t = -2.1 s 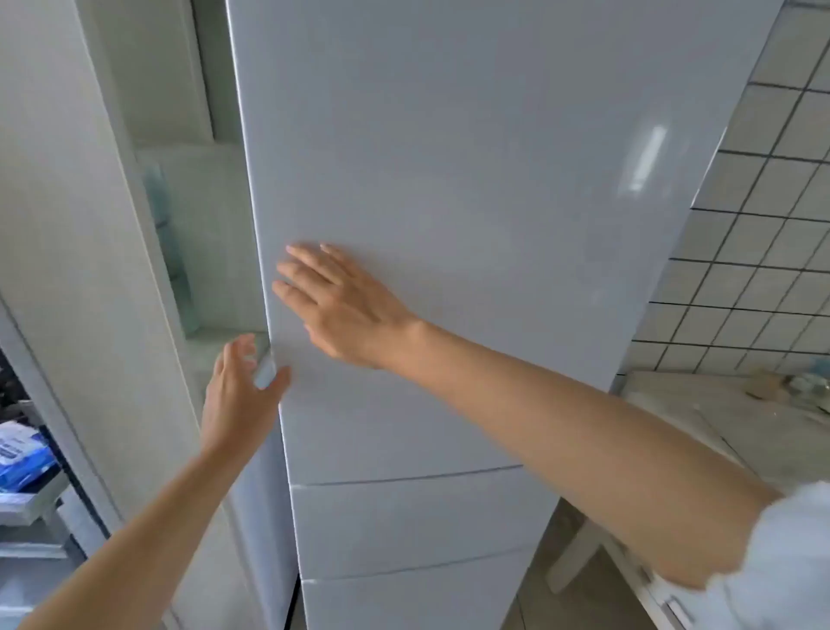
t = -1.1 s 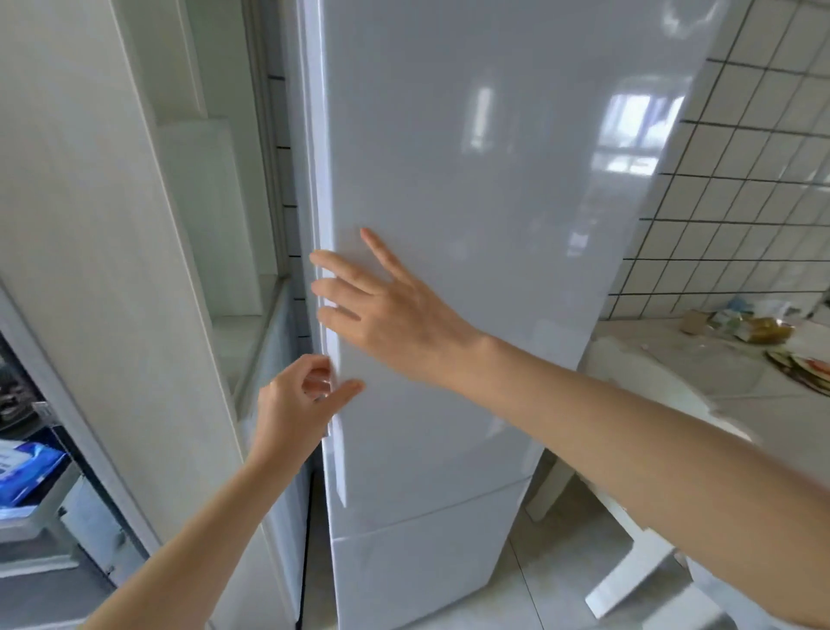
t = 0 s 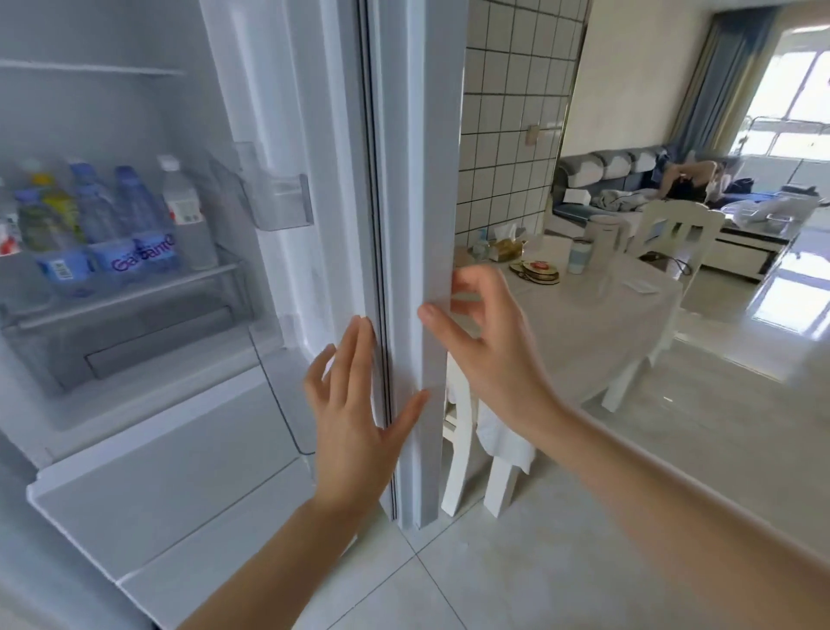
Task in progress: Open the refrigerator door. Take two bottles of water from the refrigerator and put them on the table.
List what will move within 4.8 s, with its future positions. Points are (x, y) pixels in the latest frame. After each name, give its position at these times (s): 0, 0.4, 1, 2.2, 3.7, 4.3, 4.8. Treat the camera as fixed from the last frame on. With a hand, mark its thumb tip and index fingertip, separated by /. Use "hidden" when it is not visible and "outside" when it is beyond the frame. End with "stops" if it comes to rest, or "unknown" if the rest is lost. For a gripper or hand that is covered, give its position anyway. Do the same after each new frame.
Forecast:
white refrigerator door: (370, 234) (396, 215) (399, 204) (418, 286) stops
red-label water bottle with white cap: (10, 247) (10, 247) (10, 247) (10, 247) (10, 247) outside outside
left hand: (424, 388)/(362, 321) (501, 340)/(485, 277) (523, 289)/(518, 247) (478, 346)/(469, 320) (55, 302)/(24, 281) (38, 244)/outside (36, 251)/outside
right hand: (419, 308)/(440, 287) (539, 253)/(544, 241) (553, 214)/(551, 202) (530, 297)/(519, 278) (102, 261)/(109, 248) (26, 233)/(47, 198) (28, 240)/(42, 204)

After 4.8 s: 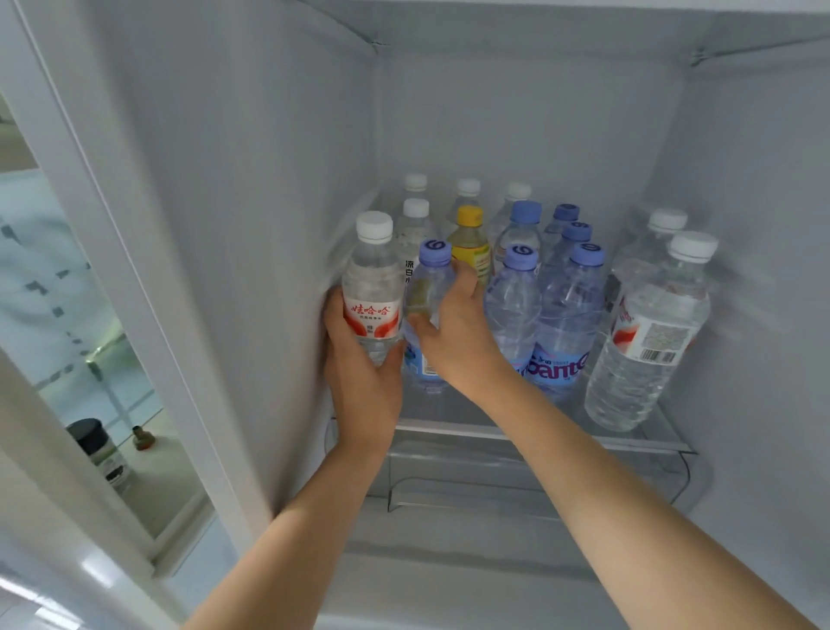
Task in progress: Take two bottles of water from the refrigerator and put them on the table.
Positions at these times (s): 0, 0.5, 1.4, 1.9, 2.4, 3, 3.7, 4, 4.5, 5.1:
red-label water bottle with white cap: (372, 309) (366, 353) outside hidden hidden hidden hidden hidden hidden outside
blue Ganten water bottle: (429, 312) (438, 345) outside hidden hidden hidden hidden hidden hidden outside
left hand: (410, 334)/(346, 286) (409, 375)/(346, 322) outside unknown
right hand: (411, 312)/(451, 258) (415, 354)/(450, 289) outside unknown

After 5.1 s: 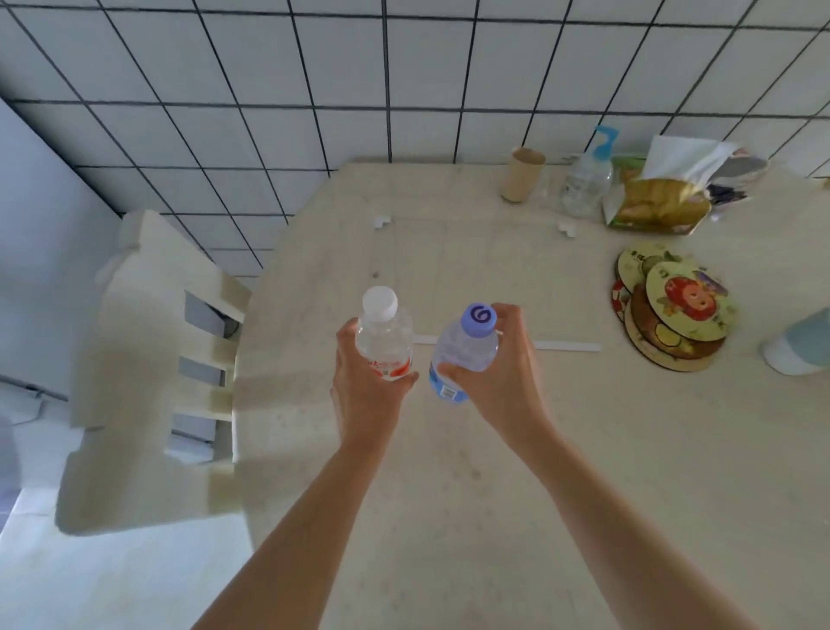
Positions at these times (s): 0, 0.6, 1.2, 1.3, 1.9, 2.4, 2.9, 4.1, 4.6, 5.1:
left hand: (422, 374)/(363, 324) (420, 367)/(365, 322) (398, 364)/(363, 330) (391, 374)/(363, 338) outside outside unknown
right hand: (439, 362)/(475, 324) (429, 364)/(458, 325) (455, 360)/(470, 323) (463, 365)/(476, 329) outside outside unknown

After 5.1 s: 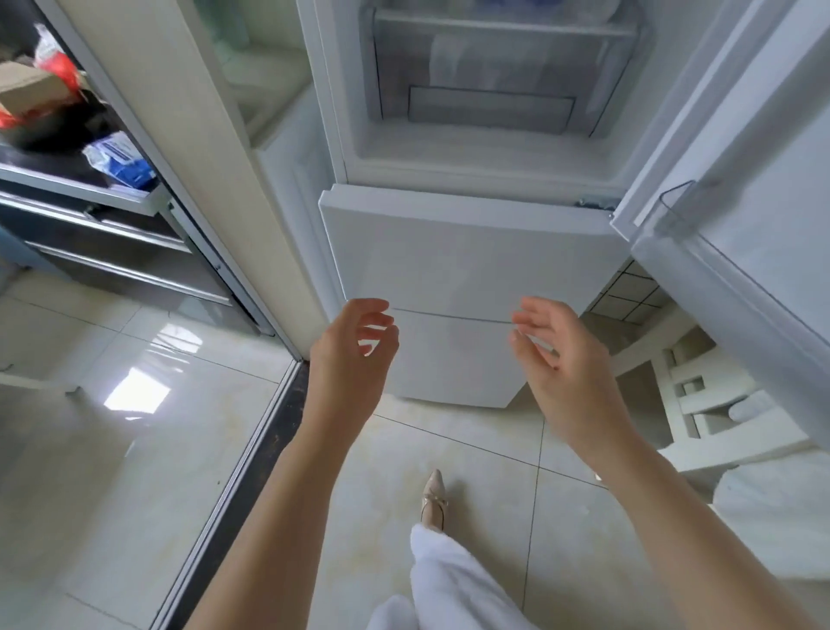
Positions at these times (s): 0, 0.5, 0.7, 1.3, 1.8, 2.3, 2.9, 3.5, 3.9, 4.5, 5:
blue Ganten water bottle: hidden outside outside outside outside outside outside (464, 23) (399, 191) (565, 549) outside
blue Ganten water bottle: hidden outside outside outside outside outside outside (589, 31) (518, 252) outside hidden
left hand: (390, 324)/(392, 305) (446, 111)/(447, 93) (468, 43)/(471, 17) outside outside outside outside (486, 122)/(448, 74) (424, 273)/(402, 205) (525, 616)/(550, 501) outside
right hand: (514, 332)/(516, 301) (564, 86)/(576, 64) (577, 11)/outside outside outside outside outside (523, 128)/(594, 73) (468, 303)/(542, 270) outside outside

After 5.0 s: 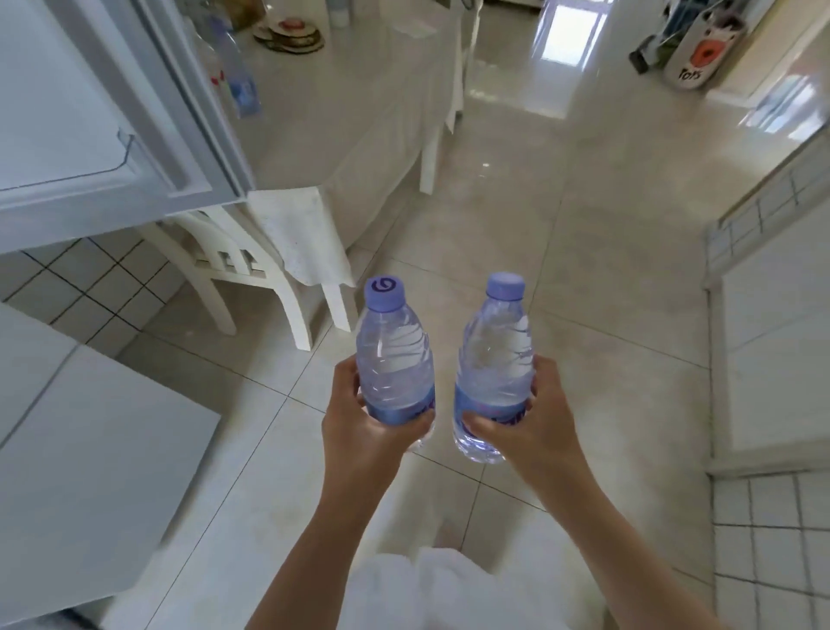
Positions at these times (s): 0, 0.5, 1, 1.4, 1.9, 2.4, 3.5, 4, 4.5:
blue Ganten water bottle: (394, 361) (477, 263) (450, 147) (438, 87) (406, 42) (322, 27) (258, 51) stops
blue Ganten water bottle: (494, 368) (553, 281) (516, 145) (494, 89) (443, 32) (357, 3) (277, 39) stops
left hand: (434, 420)/(383, 364) (505, 312)/(472, 254) (474, 181)/(442, 152) (464, 111)/(432, 95) (434, 61)/(403, 48) (348, 39)/(320, 35) (276, 58)/(252, 51) (278, 60)/(252, 52) (279, 61)/(263, 59)
right hand: (464, 423)/(504, 363) (525, 316)/(566, 271) (499, 165)/(524, 134) (480, 107)/(499, 77) (449, 49)/(451, 15) (358, 15)/outside (282, 44)/(274, 22) (283, 50)/(273, 22) (296, 39)/(289, 25)

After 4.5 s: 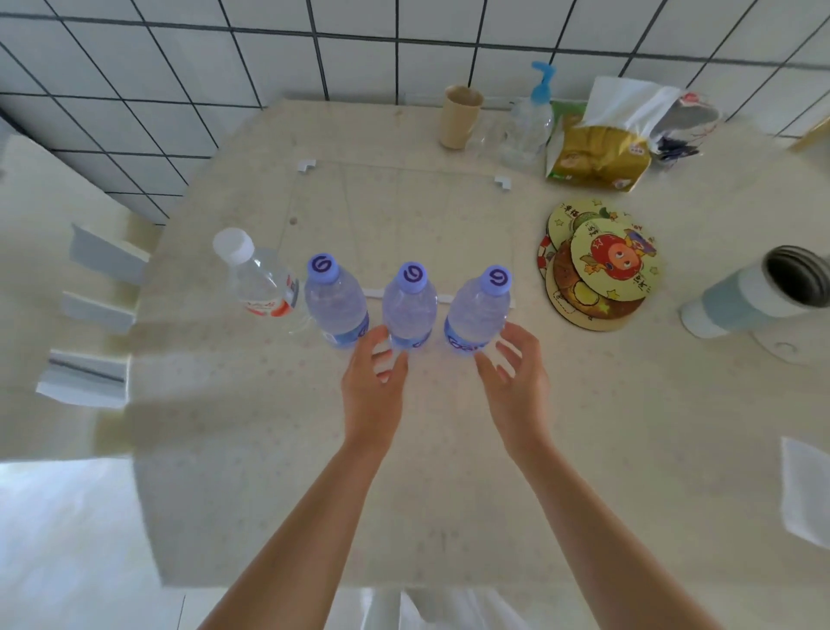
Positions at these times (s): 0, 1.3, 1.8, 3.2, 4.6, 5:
left hand: (402, 357)/(387, 329) outside unknown
right hand: (477, 358)/(499, 328) outside outside outside outside outside

